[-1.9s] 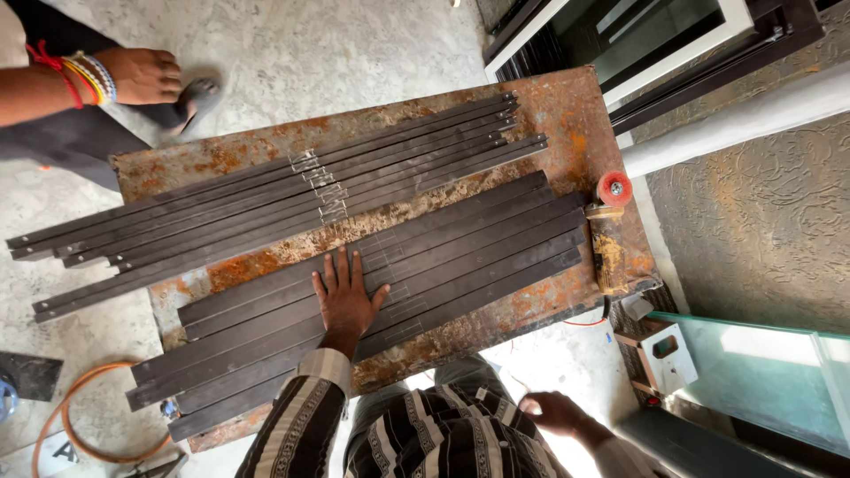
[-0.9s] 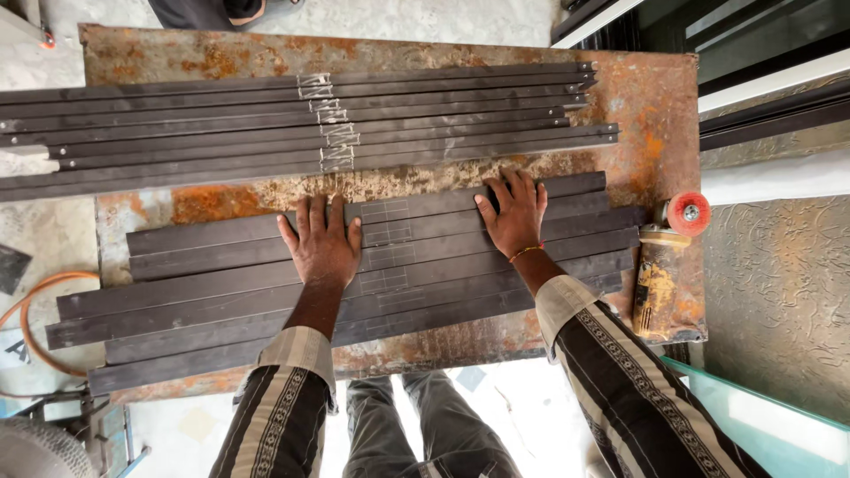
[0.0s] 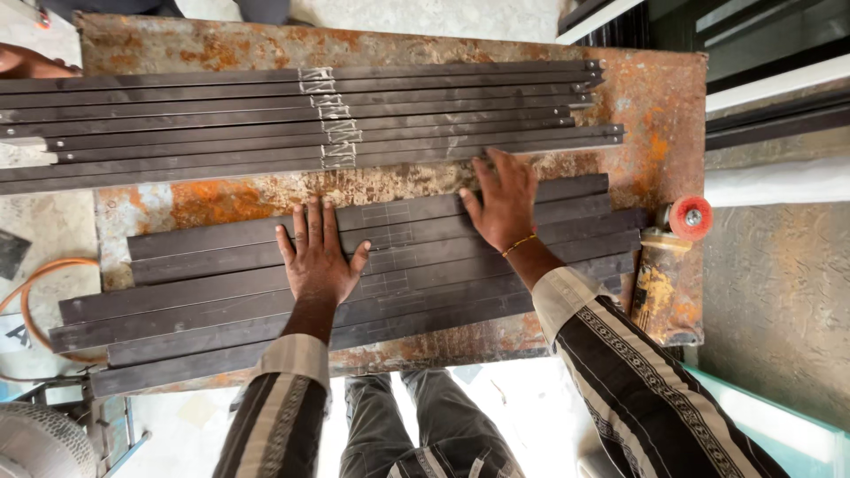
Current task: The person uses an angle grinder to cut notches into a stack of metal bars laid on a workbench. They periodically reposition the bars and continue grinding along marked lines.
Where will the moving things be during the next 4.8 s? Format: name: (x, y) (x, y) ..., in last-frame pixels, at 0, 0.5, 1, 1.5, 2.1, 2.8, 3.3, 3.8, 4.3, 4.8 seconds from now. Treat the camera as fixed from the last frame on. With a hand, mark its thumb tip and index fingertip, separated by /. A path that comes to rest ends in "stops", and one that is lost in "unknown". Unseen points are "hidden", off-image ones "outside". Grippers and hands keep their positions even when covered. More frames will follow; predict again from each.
long dark metal bar: (303, 162) (303, 162) (303, 162) (295, 169) (307, 186) (324, 198) stops
long dark metal bar: (303, 150) (303, 150) (303, 150) (303, 150) (303, 150) (303, 150) (292, 156) (295, 155) (307, 163) (298, 173)
right hand: (460, 192)/(478, 162) (421, 213)/(440, 163) (419, 210)/(434, 166) (420, 208)/(435, 167) (425, 188)/(429, 158) (457, 184)/(453, 166) (417, 159)/(417, 141) (418, 157)/(424, 140) (423, 148)/(425, 145) (423, 166)/(431, 144)

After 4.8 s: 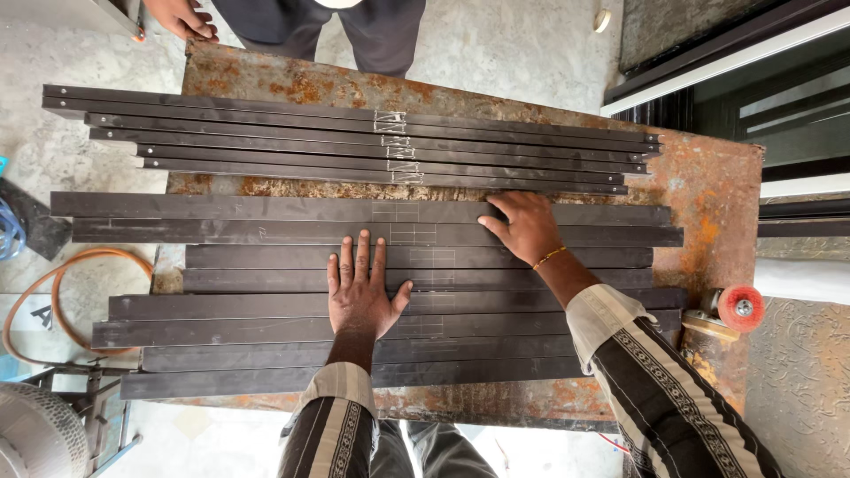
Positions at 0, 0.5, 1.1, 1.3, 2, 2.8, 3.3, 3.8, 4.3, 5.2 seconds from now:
short dark metal bar: (386, 177) (386, 177) (385, 183) (384, 182) (385, 180) (379, 182) (388, 187) (396, 194) stops
short dark metal bar: (381, 165) (381, 165) (381, 165) (381, 165) (381, 165) (381, 165) (381, 165) (381, 165) (385, 140) (378, 155)
bunch of dark metal bars: (361, 134) (361, 134) (361, 134) (361, 134) (361, 134) (361, 134) (361, 134) (361, 134) (366, 109) (376, 116)
right hand: (480, 219)/(491, 198) (496, 202)/(507, 191) (474, 196)/(480, 189) (472, 196)/(477, 194) (456, 197)/(470, 175) (607, 188)/(637, 186) (626, 199)/(631, 189) (505, 183)/(518, 117) (460, 161)/(454, 93) (439, 196)/(450, 161)

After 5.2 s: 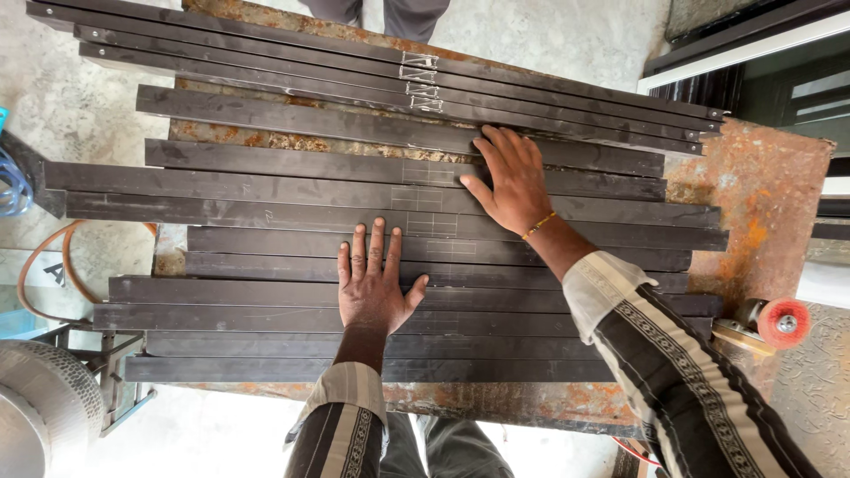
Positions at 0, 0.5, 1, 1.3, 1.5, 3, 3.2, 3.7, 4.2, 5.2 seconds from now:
yellow angle grinder with red disc: (746, 348) (746, 348) (746, 348) (746, 348) (746, 348) outside outside outside outside outside
short dark metal bar: (402, 133) (401, 137) (395, 144) (398, 139) (398, 139) outside outside outside hidden hidden
left hand: (424, 275)/(395, 229) (425, 274)/(396, 229) (425, 275)/(396, 230) (427, 274)/(398, 228) (426, 274)/(398, 229) outside/(481, 451) outside outside outside (407, 416)/(408, 358)
right hand: (461, 180)/(477, 143) (462, 160)/(465, 131) (459, 127)/(475, 130) (467, 141)/(475, 134) (471, 140)/(473, 134) (715, 435)/(710, 437) outside outside/(642, 470) outside (482, 464)/(492, 443)

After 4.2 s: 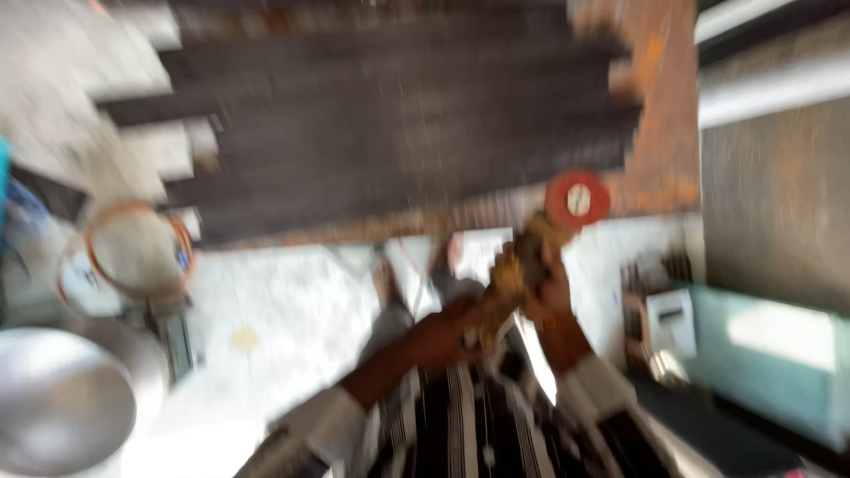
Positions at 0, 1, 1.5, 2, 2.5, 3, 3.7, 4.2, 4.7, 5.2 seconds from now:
yellow angle grinder with red disc: (525, 268) (471, 235) (468, 231) (466, 231) (467, 231) (465, 230) (466, 230) (428, 237) (420, 237) (419, 236)
left hand: (487, 359)/(500, 294) (396, 227)/(383, 177) stops
right hand: (550, 244)/(520, 235) (465, 250)/(471, 237) (467, 247)/(471, 237) (466, 245)/(471, 235) (467, 245)/(472, 234) (467, 245)/(473, 235) (469, 246)/(474, 236) (434, 254)/(439, 242) (427, 254)/(430, 244) (428, 253)/(431, 243)

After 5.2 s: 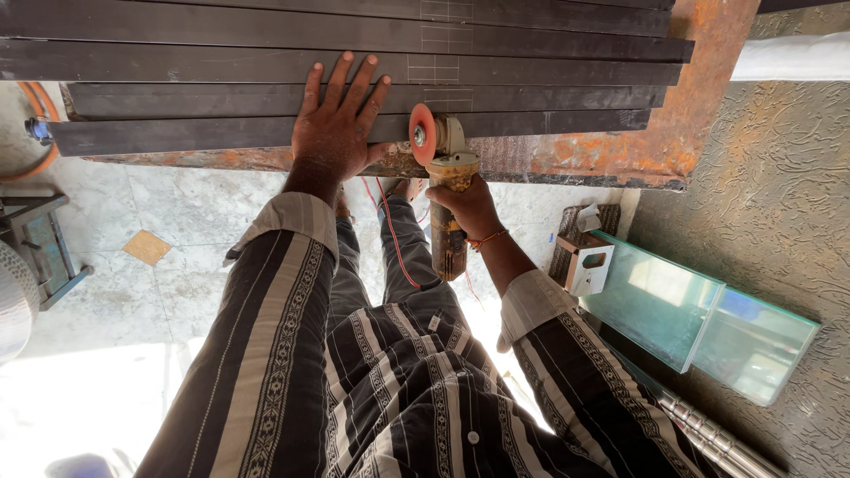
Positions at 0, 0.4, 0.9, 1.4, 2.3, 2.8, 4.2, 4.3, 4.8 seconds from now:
yellow angle grinder with red disc: (449, 190) (448, 189) (449, 188) (470, 162) (464, 153) (466, 152) (510, 151) stops
right hand: (430, 193)/(434, 180) (430, 193)/(433, 179) (431, 192)/(434, 178) (455, 162)/(459, 151) (448, 153)/(452, 141) (448, 153)/(453, 142) (496, 151)/(500, 138) stops

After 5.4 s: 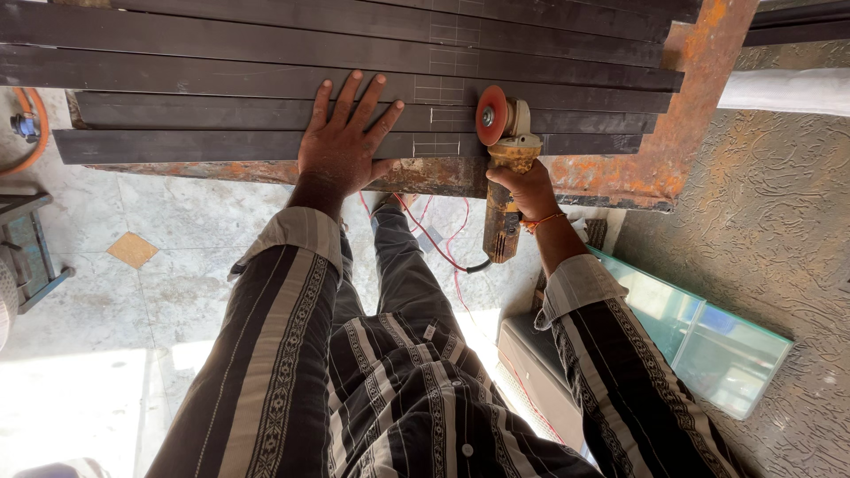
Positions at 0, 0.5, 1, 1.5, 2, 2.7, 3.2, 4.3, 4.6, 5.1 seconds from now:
yellow angle grinder with red disc: (507, 174) (507, 173) (500, 161) (495, 157) (496, 156) (496, 156) (495, 156) (456, 157) stops
right hand: (493, 173)/(497, 161) (492, 173)/(496, 162) (486, 159)/(490, 148) (480, 155)/(485, 146) (479, 157)/(483, 148) (479, 155)/(483, 145) (478, 156)/(483, 147) (440, 158)/(443, 148) stops

